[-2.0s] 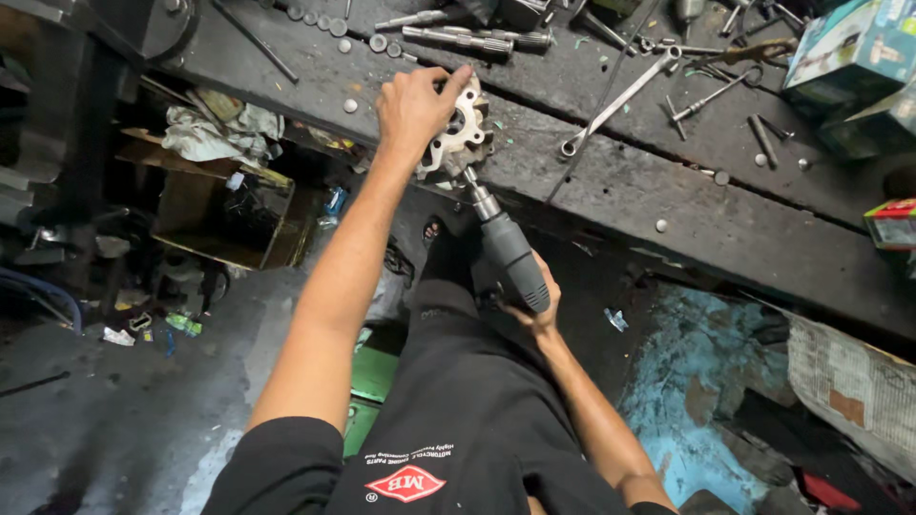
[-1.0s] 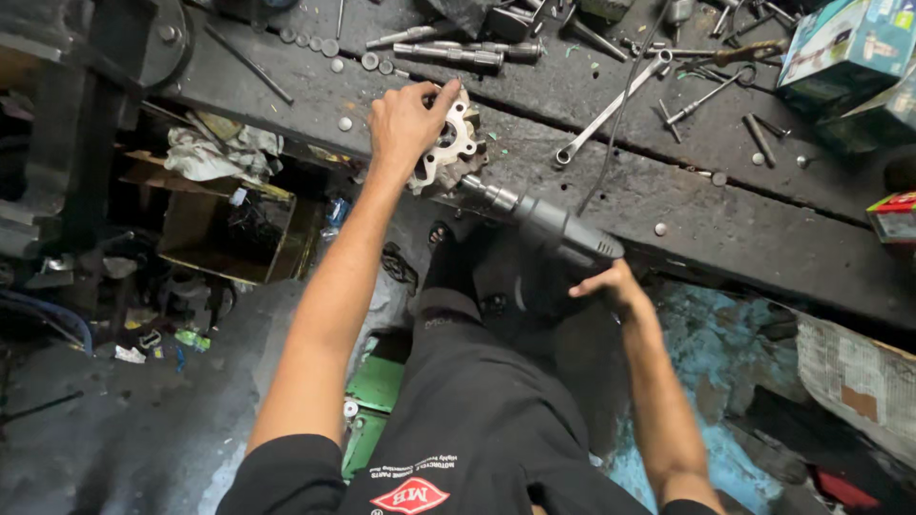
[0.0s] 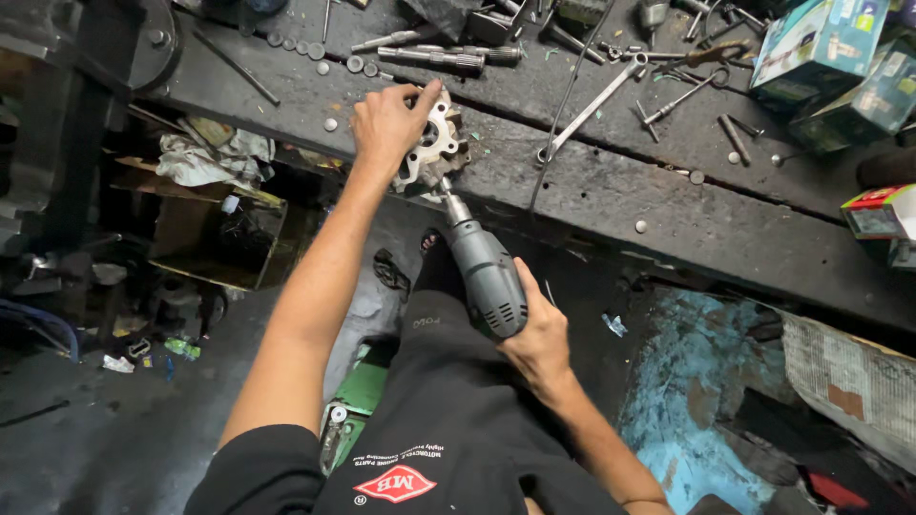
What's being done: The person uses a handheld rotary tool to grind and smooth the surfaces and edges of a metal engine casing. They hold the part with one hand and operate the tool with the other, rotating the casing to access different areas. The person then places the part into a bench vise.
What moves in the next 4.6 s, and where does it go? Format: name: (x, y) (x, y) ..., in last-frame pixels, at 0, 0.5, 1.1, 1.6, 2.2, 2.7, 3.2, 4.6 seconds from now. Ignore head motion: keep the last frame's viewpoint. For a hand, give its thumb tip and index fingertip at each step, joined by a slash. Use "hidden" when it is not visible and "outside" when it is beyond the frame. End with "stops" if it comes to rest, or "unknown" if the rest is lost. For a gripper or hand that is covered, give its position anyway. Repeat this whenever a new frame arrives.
grey electric drill: (484, 275) (517, 230) (560, 218) (509, 256) (526, 285) (502, 266) (494, 276) (485, 267)
right hand: (488, 319)/(519, 254) (567, 281)/(546, 209) (595, 270)/(575, 235) (514, 317)/(507, 280) (516, 347)/(544, 295) (510, 325)/(528, 259) (509, 329)/(525, 258) (488, 297)/(515, 254)

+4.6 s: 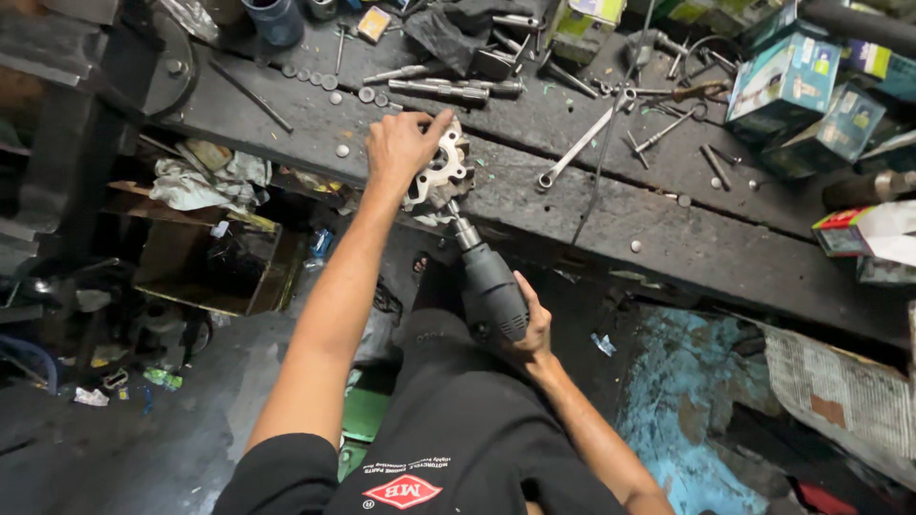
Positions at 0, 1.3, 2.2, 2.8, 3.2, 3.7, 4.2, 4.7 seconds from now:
grey electric drill: (490, 285) (557, 249) (566, 309) (528, 271) (547, 255) (560, 286) (519, 276) (499, 293)
right hand: (493, 314)/(519, 272) (580, 308)/(564, 264) (578, 377)/(573, 339) (556, 325)/(549, 263) (576, 307)/(557, 284) (578, 345)/(564, 303) (529, 332)/(541, 268) (525, 358)/(539, 274)

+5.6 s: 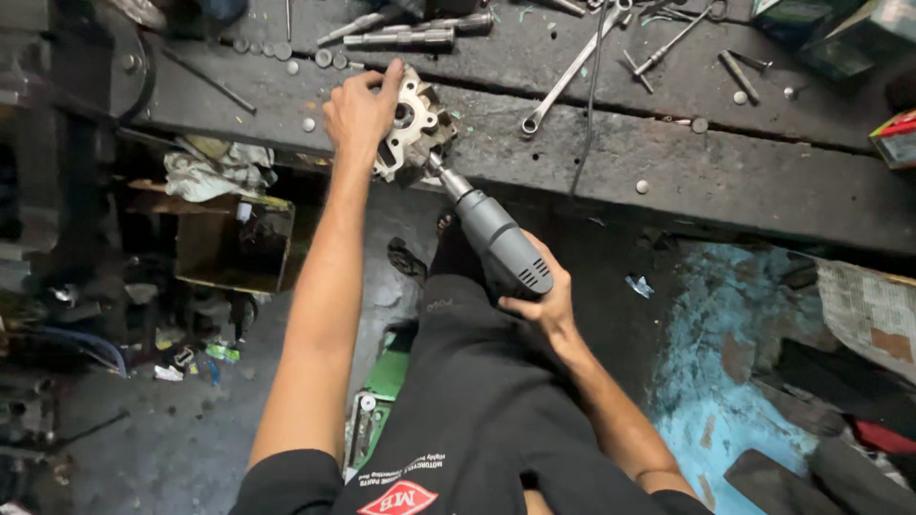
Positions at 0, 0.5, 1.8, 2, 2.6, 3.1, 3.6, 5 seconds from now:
grey electric drill: (501, 245) (495, 250) (488, 246) (468, 255) (530, 219) (494, 254) (524, 259) (565, 194)
metal engine casing: (411, 126) (407, 132) (395, 132) (399, 134) (402, 146) (401, 151) (404, 147) (449, 156)
left hand: (400, 66)/(382, 78) (403, 70)/(384, 80) (401, 73)/(383, 84) (402, 74)/(384, 85) (407, 86)/(388, 95) (394, 91)/(376, 100) (383, 94)/(373, 99) (412, 140)/(406, 109)
right hand: (503, 301)/(519, 234) (493, 296)/(514, 239) (521, 296)/(512, 222) (513, 308)/(497, 218) (552, 278)/(537, 225) (503, 305)/(507, 250) (528, 319)/(539, 255) (545, 275)/(560, 228)

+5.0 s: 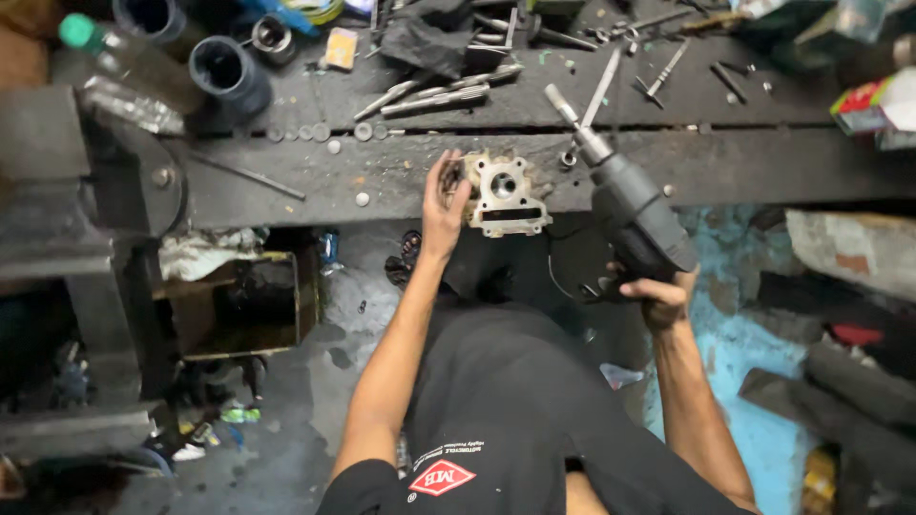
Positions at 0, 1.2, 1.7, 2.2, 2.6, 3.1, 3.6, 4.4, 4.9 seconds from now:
grey electric drill: (634, 212) (668, 273) (662, 261) (625, 255) (590, 277) (600, 272) (595, 277) (608, 301) (651, 280)
metal engine casing: (502, 192) (483, 148) (398, 204) (443, 314) (428, 340) (415, 344) (402, 336) (428, 288) (522, 182)
left hand: (465, 184)/(448, 154) (497, 139)/(482, 124) (364, 163)/(365, 154) (399, 264)/(410, 258) (400, 293)/(408, 289) (383, 309)/(392, 304) (374, 293)/(383, 289) (392, 251)/(406, 241) (514, 144)/(513, 134)
right hand: (633, 289)/(633, 242) (654, 339)/(666, 295) (647, 332)/(640, 300) (626, 327)/(623, 286) (604, 343)/(595, 298) (599, 339)/(594, 292) (593, 340)/(592, 297) (603, 365)/(606, 317) (648, 342)/(650, 300)

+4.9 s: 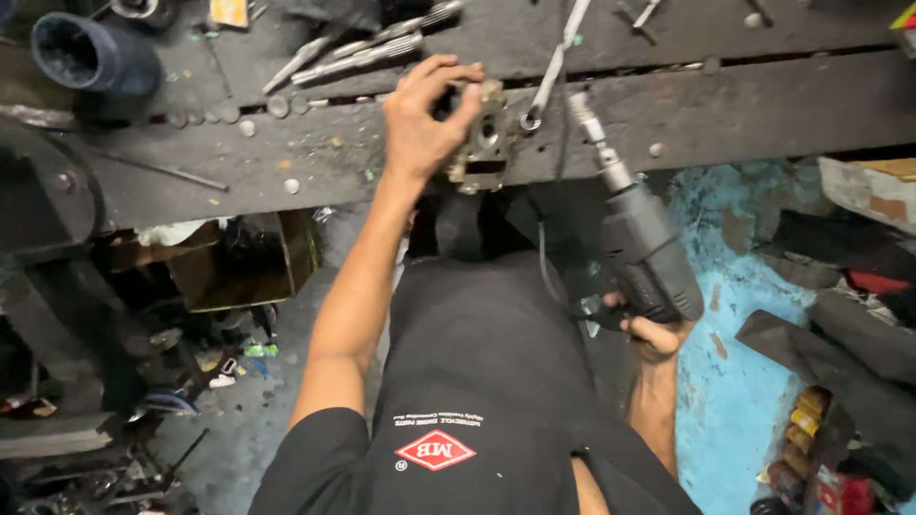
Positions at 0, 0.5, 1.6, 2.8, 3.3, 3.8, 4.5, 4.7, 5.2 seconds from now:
grey electric drill: (648, 249) (627, 224) (530, 194) (666, 225) (570, 193) (618, 118) (567, 243) (608, 210) (588, 165)
metal engine casing: (482, 136) (491, 134) (490, 107) (446, 119) (427, 98) (425, 92) (439, 112) (445, 119) (441, 106)
left hand: (469, 82)/(467, 65) (458, 81)/(469, 73) (463, 57)/(484, 56) (440, 185)/(412, 88) (416, 152)/(400, 60) (421, 144)/(397, 54) (447, 164)/(401, 76) (453, 173)/(407, 85) (462, 160)/(398, 85)
right hand: (634, 323)/(644, 273) (657, 287)/(654, 207) (576, 292)/(537, 156) (695, 294)/(681, 236) (617, 258)/(608, 180) (689, 176)/(639, 133) (602, 295)/(600, 214) (645, 269)/(632, 196) (626, 222)/(597, 195)

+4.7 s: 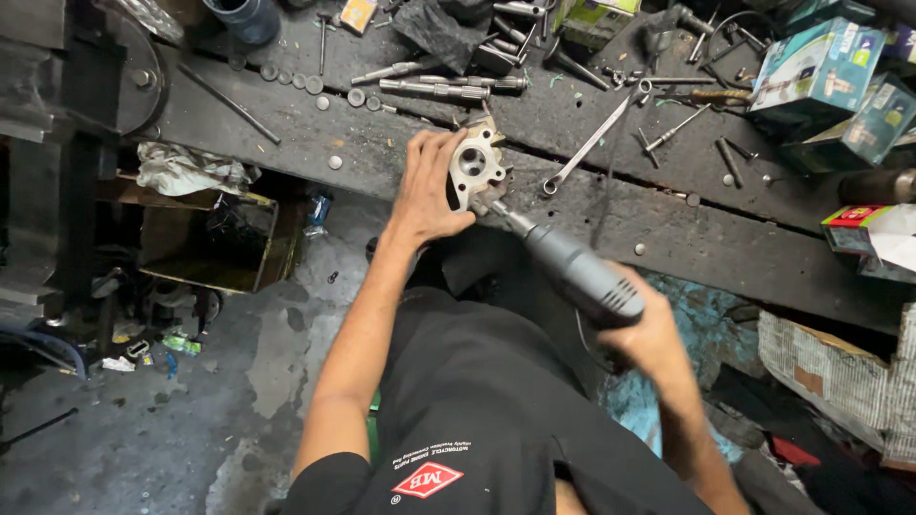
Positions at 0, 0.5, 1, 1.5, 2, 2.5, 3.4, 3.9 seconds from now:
grey electric drill: (580, 275) (570, 249) (574, 269) (589, 229) (552, 282) (580, 261) (605, 250) (483, 180)
metal engine casing: (475, 166) (475, 156) (475, 156) (474, 153) (472, 160) (476, 153) (493, 191) (450, 195)
left hand: (467, 209)/(458, 129) (477, 202)/(451, 127) (477, 203)/(455, 129) (477, 198)/(457, 122) (477, 207)/(459, 131) (474, 202)/(462, 127) (502, 260)/(469, 199) (434, 247)/(402, 205)
right hand: (598, 332)/(600, 268) (590, 305)/(571, 277) (587, 318)/(594, 255) (623, 280)/(600, 258) (550, 332)/(569, 276) (596, 315)/(599, 252) (605, 311)/(618, 258) (519, 241)/(496, 181)

